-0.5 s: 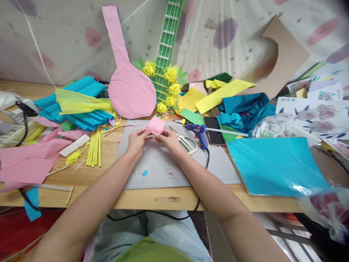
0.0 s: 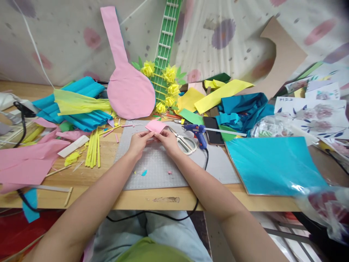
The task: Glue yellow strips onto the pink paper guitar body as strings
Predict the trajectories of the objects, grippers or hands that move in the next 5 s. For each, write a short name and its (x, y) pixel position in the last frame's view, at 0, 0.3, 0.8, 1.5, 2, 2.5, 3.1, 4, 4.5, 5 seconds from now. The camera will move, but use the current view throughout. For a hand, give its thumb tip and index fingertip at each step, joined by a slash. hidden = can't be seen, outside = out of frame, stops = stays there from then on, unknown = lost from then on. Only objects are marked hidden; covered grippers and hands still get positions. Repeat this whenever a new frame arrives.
white-handled scissors: (182, 140) (182, 140) (180, 138) (174, 145) (169, 142) (170, 141) (171, 141) (170, 140) (174, 138) (175, 139)
left hand: (156, 132)/(155, 133) (151, 130)/(151, 131) (149, 131)/(147, 129) (150, 131)/(147, 129) (155, 134)/(151, 131) (155, 135)/(152, 131) (156, 136)/(152, 131) (158, 136)/(154, 131) (156, 133)/(153, 133) (152, 130)/(153, 130)
right hand: (154, 132)/(155, 136) (161, 139)/(162, 137) (180, 142)/(185, 141) (170, 153)/(177, 148) (168, 150)/(175, 143) (168, 148)/(174, 142) (169, 147)/(176, 143) (167, 146)/(174, 142) (173, 141)/(179, 140) (177, 140)/(180, 137)

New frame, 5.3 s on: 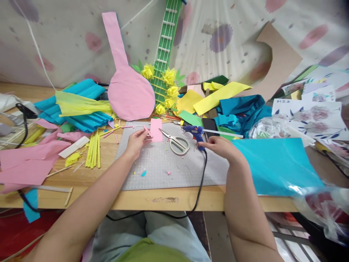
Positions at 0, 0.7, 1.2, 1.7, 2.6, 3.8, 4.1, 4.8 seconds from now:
blue hot glue gun: (196, 132) (178, 138) (177, 137) (177, 137) (180, 134) (178, 137) (177, 139) (188, 133)
thin pink paper-wrapped stick: (147, 132) (153, 137) (154, 138) (155, 138) (156, 139) (156, 139) (156, 139) (153, 137)
left hand: (150, 130)/(151, 130) (155, 135)/(155, 132) (158, 136)/(158, 134) (158, 137)/(159, 136) (159, 138)/(159, 139) (159, 138)/(159, 136) (159, 138)/(159, 137) (156, 135)/(155, 134)
right hand: (196, 142)/(206, 147) (175, 142)/(176, 145) (173, 143)/(173, 143) (173, 143)/(173, 142) (175, 140)/(175, 138) (174, 143)/(173, 141) (173, 144)/(172, 142) unknown

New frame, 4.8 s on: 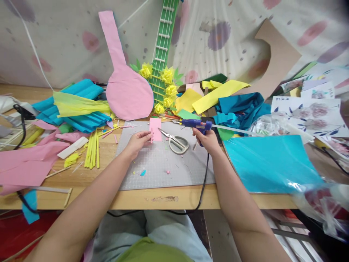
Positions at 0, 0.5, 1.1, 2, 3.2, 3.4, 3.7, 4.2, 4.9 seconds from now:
blue hot glue gun: (187, 132) (193, 129) (195, 132) stops
left hand: (154, 134)/(154, 134) (152, 133)/(152, 134) (150, 131)/(149, 134) (153, 131)/(151, 133) (150, 128)/(150, 130) (155, 134)/(149, 131) (153, 132)/(147, 131) (155, 136)/(153, 137) (155, 140)/(154, 136)

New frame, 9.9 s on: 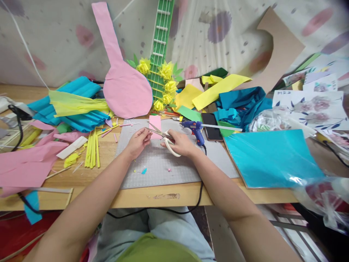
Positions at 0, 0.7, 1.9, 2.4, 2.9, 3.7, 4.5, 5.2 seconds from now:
left hand: (151, 130)/(150, 135) (151, 130)/(150, 133) (154, 134)/(149, 134) (150, 136)/(155, 134) (152, 135)/(156, 135) stops
right hand: (161, 144)/(168, 141) (159, 144)/(166, 142) (165, 136)/(170, 136) (161, 145)/(166, 139) (160, 144)/(167, 139) (159, 144)/(167, 139) (162, 145)/(168, 142) (164, 141)/(171, 140)

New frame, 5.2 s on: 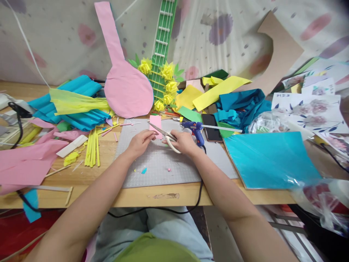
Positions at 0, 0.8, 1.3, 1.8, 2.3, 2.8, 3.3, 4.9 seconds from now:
thin pink paper-wrapped stick: (156, 135) (153, 136) (153, 135) (153, 135) (153, 136) (154, 134) (153, 135) (125, 140)
left hand: (153, 135)/(157, 136) (154, 136)/(154, 135) (152, 135)/(155, 135) (152, 136)/(155, 134) (152, 136)/(153, 135) (153, 135)/(155, 135) (153, 135)/(156, 135) (126, 136)/(125, 134)
right hand: (164, 141)/(171, 140) (160, 146)/(167, 142) (160, 147)/(167, 143) (159, 146)/(167, 142) (159, 146)/(167, 142) (161, 144)/(168, 140) (162, 143)/(169, 141) (171, 139)/(176, 135)

